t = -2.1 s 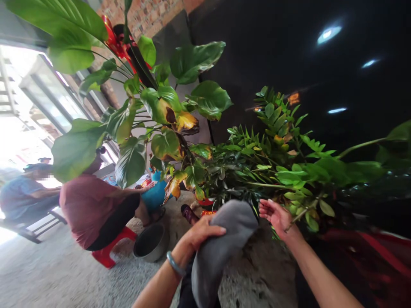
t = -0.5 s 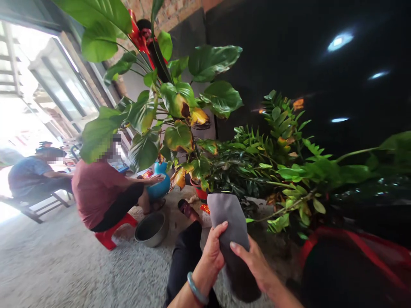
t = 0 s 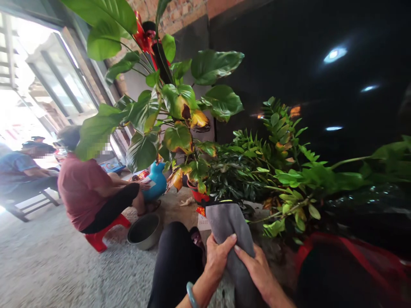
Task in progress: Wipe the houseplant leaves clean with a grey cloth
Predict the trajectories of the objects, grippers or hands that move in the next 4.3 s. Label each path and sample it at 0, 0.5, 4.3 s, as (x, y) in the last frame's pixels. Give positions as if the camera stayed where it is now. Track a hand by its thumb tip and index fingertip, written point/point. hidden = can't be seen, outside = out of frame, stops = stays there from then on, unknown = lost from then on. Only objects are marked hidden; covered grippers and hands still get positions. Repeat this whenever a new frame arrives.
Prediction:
grey cloth: (235, 248) (234, 211) (234, 232)
left hand: (240, 235)/(229, 233) (208, 206)/(212, 212) (209, 196)/(207, 197)
right hand: (232, 245)/(232, 242) (234, 196)/(235, 198) (236, 208)/(237, 213)

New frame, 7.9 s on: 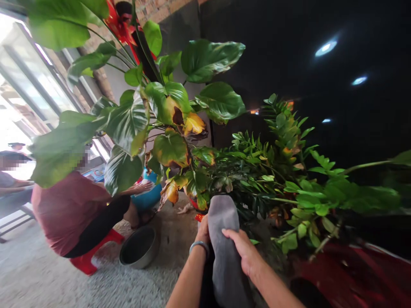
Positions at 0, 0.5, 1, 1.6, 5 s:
grey cloth: hidden (230, 253) (239, 248) (247, 268) (216, 203)
left hand: (211, 209)/(215, 212) (219, 211)/(217, 215) stops

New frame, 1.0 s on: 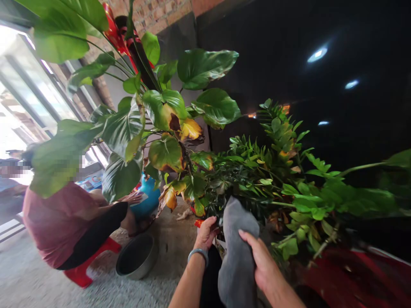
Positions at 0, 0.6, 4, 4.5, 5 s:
grey cloth: (238, 255) (246, 275) (214, 208) (227, 227) (241, 220)
right hand: (238, 227)/(240, 230) (249, 239)/(249, 244) (214, 212)/(211, 209) (224, 215)/(223, 217) (244, 206)/(242, 208)

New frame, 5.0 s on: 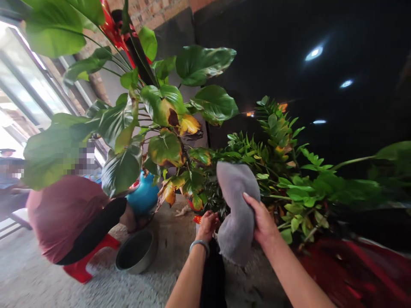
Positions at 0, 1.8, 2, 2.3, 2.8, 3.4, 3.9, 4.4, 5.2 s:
grey cloth: (239, 212) (240, 257) (223, 261) (228, 253) (234, 251) (243, 246) (231, 238) (228, 234) (235, 219)
right hand: (241, 198)/(240, 201) (238, 224)/(239, 229) (222, 224)/(223, 225) (219, 221)/(223, 222) (227, 225)/(230, 224) (241, 220)/(242, 223) (226, 218)/(229, 219) (225, 218)/(228, 219) (234, 204)/(236, 202)

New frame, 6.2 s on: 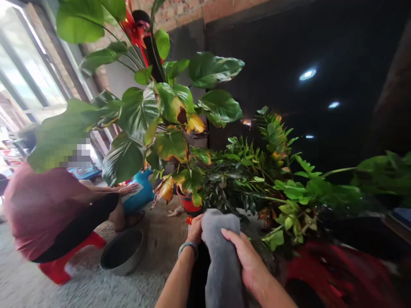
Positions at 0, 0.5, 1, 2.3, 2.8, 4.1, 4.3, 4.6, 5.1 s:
grey cloth: (222, 257) (217, 258) (223, 264) (227, 250) (228, 264) (223, 251) (218, 248) (214, 240) (261, 251)
leafy branch with small light green leaves: (290, 218) (290, 218) (290, 218) (290, 218) (290, 218) (290, 218) (290, 218) (280, 215) (294, 208)
left hand: (210, 210)/(209, 220) (210, 214)/(209, 223) (213, 216)/(209, 222) (201, 218)/(200, 216) (226, 251)/(220, 248) (220, 247)/(215, 248) (215, 250)/(209, 249) (210, 240)/(205, 237) (271, 243)/(267, 233)
right hand: (221, 229)/(223, 232) (213, 226)/(213, 226) (220, 238)/(220, 237) (223, 240)/(224, 237) (224, 269)/(220, 258) (305, 241)/(303, 242) (316, 195)/(313, 202) (283, 198)/(291, 204) (271, 217)/(278, 222)

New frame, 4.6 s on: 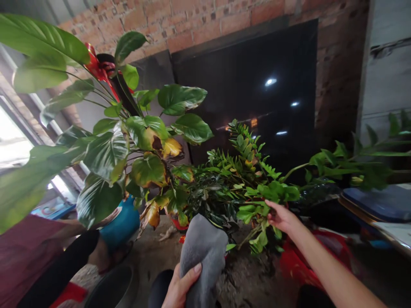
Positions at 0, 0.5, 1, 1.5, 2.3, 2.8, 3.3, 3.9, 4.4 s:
grey cloth: (203, 258) (243, 258) (236, 258) (240, 258) (208, 213) (204, 232) (208, 250) (197, 248) (199, 264)
leafy branch with small light green leaves: (259, 217) (269, 209) (270, 207) (270, 208) (262, 222) (265, 226) (266, 219) stops
left hand: (198, 260)/(195, 257) (249, 248)/(248, 239) (245, 238)/(247, 229) (245, 243)/(247, 236) (209, 202)/(208, 198) (207, 217)/(207, 213) (214, 235)/(213, 231) (201, 236)/(201, 230) (202, 251)/(201, 246)
right hand: (260, 201)/(268, 205) (254, 221)/(260, 224) (261, 218)/(266, 221) (261, 220)/(268, 222) (263, 220)/(270, 223) (266, 224)/(270, 224) (263, 223)/(269, 226) (247, 236)/(245, 233) (253, 259)/(253, 258)

